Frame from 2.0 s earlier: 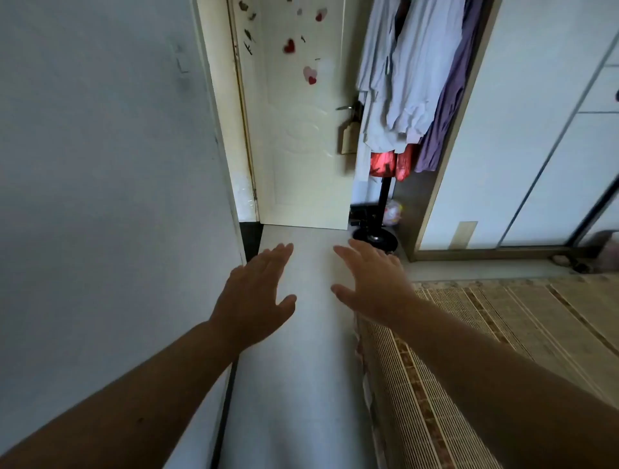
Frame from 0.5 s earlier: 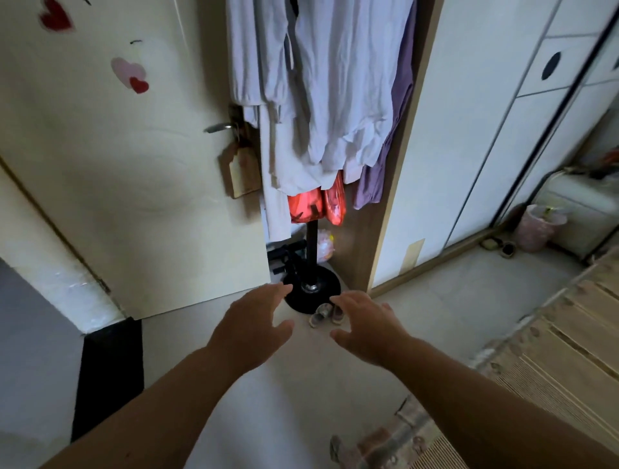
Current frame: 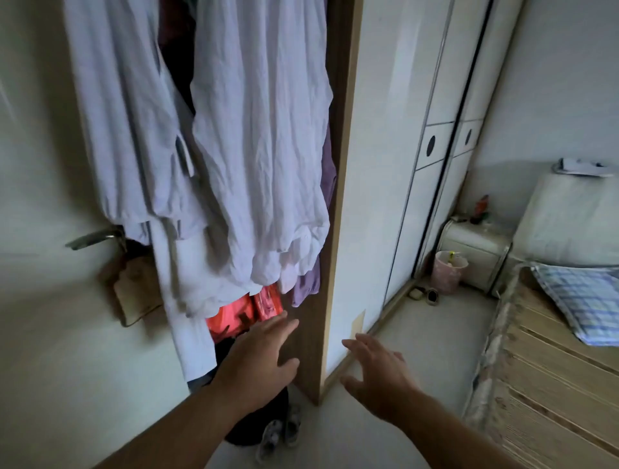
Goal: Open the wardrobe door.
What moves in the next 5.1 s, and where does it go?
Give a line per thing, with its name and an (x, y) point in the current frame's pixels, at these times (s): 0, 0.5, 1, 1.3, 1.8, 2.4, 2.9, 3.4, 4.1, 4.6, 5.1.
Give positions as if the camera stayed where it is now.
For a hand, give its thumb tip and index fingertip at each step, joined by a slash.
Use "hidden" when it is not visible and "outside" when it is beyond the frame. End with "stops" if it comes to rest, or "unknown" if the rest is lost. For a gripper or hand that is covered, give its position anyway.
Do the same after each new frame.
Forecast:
white sliding wardrobe door: (387, 155) (387, 155) (387, 155) (387, 155) (387, 155) (395, 62) (399, 65) (420, 64) (456, 63) (466, 58) (470, 60)
left hand: (300, 354)/(299, 313) (358, 273)/(362, 247) (416, 212)/(412, 194) (412, 185)/(408, 168) (408, 112)/(405, 95) (376, 71)/(368, 43) (379, 69)/(369, 39) (379, 59)/(375, 26) (398, 72)/(395, 47) (420, 79)/(421, 52) (425, 87)/(424, 62)
right hand: (336, 373)/(341, 333) (386, 288)/(394, 268) (436, 224)/(438, 209) (423, 194)/(424, 179) (404, 106)/(408, 86) (374, 70)/(373, 42) (376, 75)/(373, 48) (391, 79)/(388, 54) (413, 56)/(420, 31) (422, 51)/(430, 31) (430, 56)/(437, 39)

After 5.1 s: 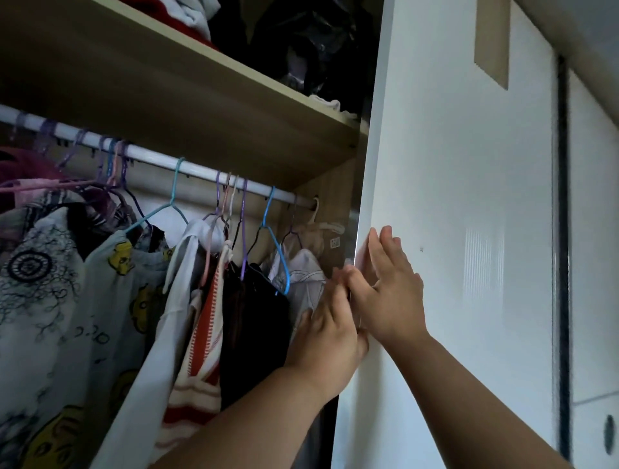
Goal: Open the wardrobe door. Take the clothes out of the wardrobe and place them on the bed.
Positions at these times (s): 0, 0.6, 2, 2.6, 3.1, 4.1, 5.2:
white sliding wardrobe door: (469, 285) (505, 275) hidden hidden hidden hidden hidden
left hand: (360, 335)/(342, 272) (387, 329)/(370, 273) outside outside outside outside unknown
right hand: (347, 260)/(370, 225) (375, 268)/(394, 231) outside outside outside outside unknown

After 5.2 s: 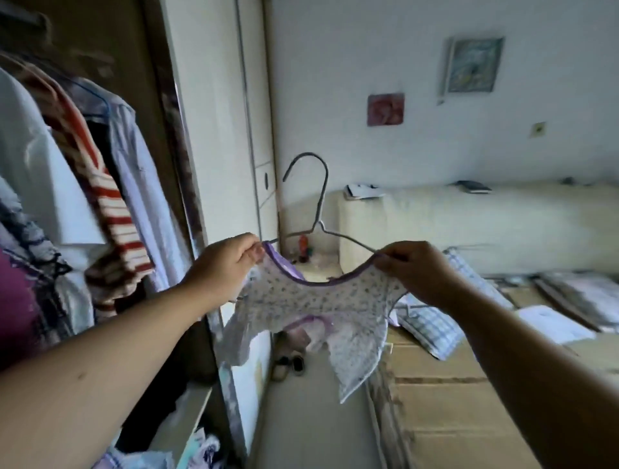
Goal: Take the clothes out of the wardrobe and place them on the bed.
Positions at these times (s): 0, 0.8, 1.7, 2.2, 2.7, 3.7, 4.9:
purple-trimmed floral dress on hanger: (309, 314) hidden outside outside stops
left hand: (263, 245)/(262, 256) outside outside outside (450, 386)/(434, 320) unknown

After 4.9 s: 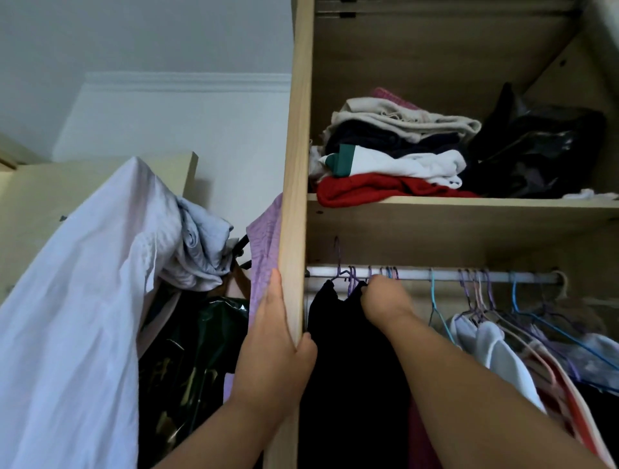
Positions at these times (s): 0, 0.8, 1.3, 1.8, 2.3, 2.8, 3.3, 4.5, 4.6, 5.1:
black T-shirt on hanger: (353, 382) outside hidden hidden hidden hidden hidden hidden hidden hidden
left hand: (309, 325)/(273, 261) (488, 413)/(470, 345) unknown
right hand: (373, 292)/(371, 294) outside unknown

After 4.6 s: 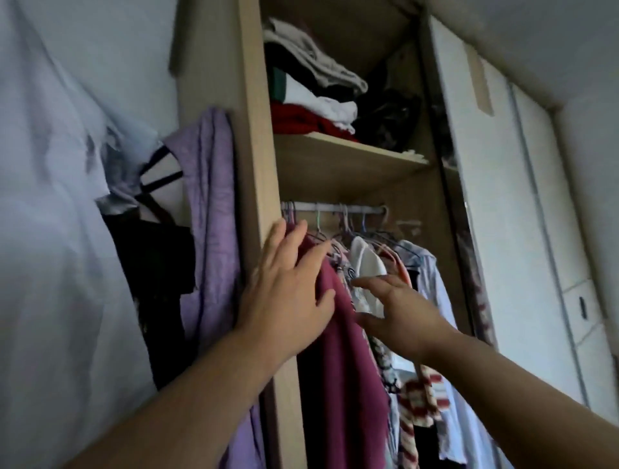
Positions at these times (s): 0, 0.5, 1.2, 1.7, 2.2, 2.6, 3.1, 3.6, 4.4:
yellow-collared dress on hanger: (288, 307) (288, 307) (281, 307) (332, 307) (487, 379) outside hidden hidden hidden
left hand: (334, 285)/(327, 232) (278, 219)/(249, 152) (278, 221)/(252, 162) (277, 220)/(241, 164) (414, 286)/(397, 254) (508, 382)/(506, 391) outside unknown
right hand: (353, 313)/(347, 273) (300, 256)/(292, 248) (294, 249)/(284, 252) (343, 230)/(340, 238) (563, 302)/(558, 309) outside unknown

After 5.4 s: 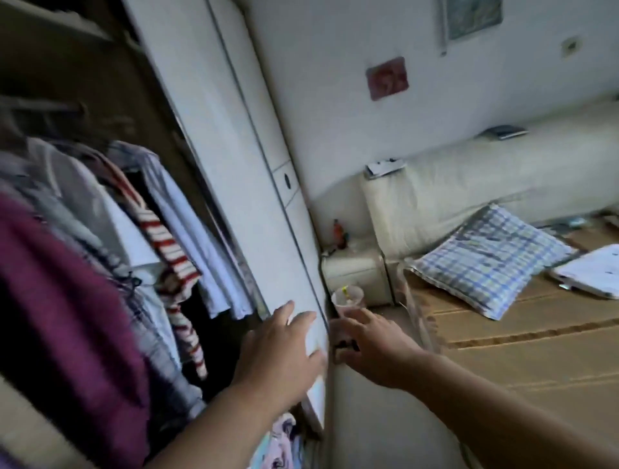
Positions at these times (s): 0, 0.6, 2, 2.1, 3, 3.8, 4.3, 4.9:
red-trimmed white camisole on hanger: hidden hidden outside outside (269, 308) outside outside outside
left hand: (328, 338)/(319, 296) outside outside outside (163, 234)/(165, 241) outside outside outside
right hand: (334, 352)/(324, 315) (61, 249)/(43, 218) outside outside (317, 207)/(309, 210) outside unknown

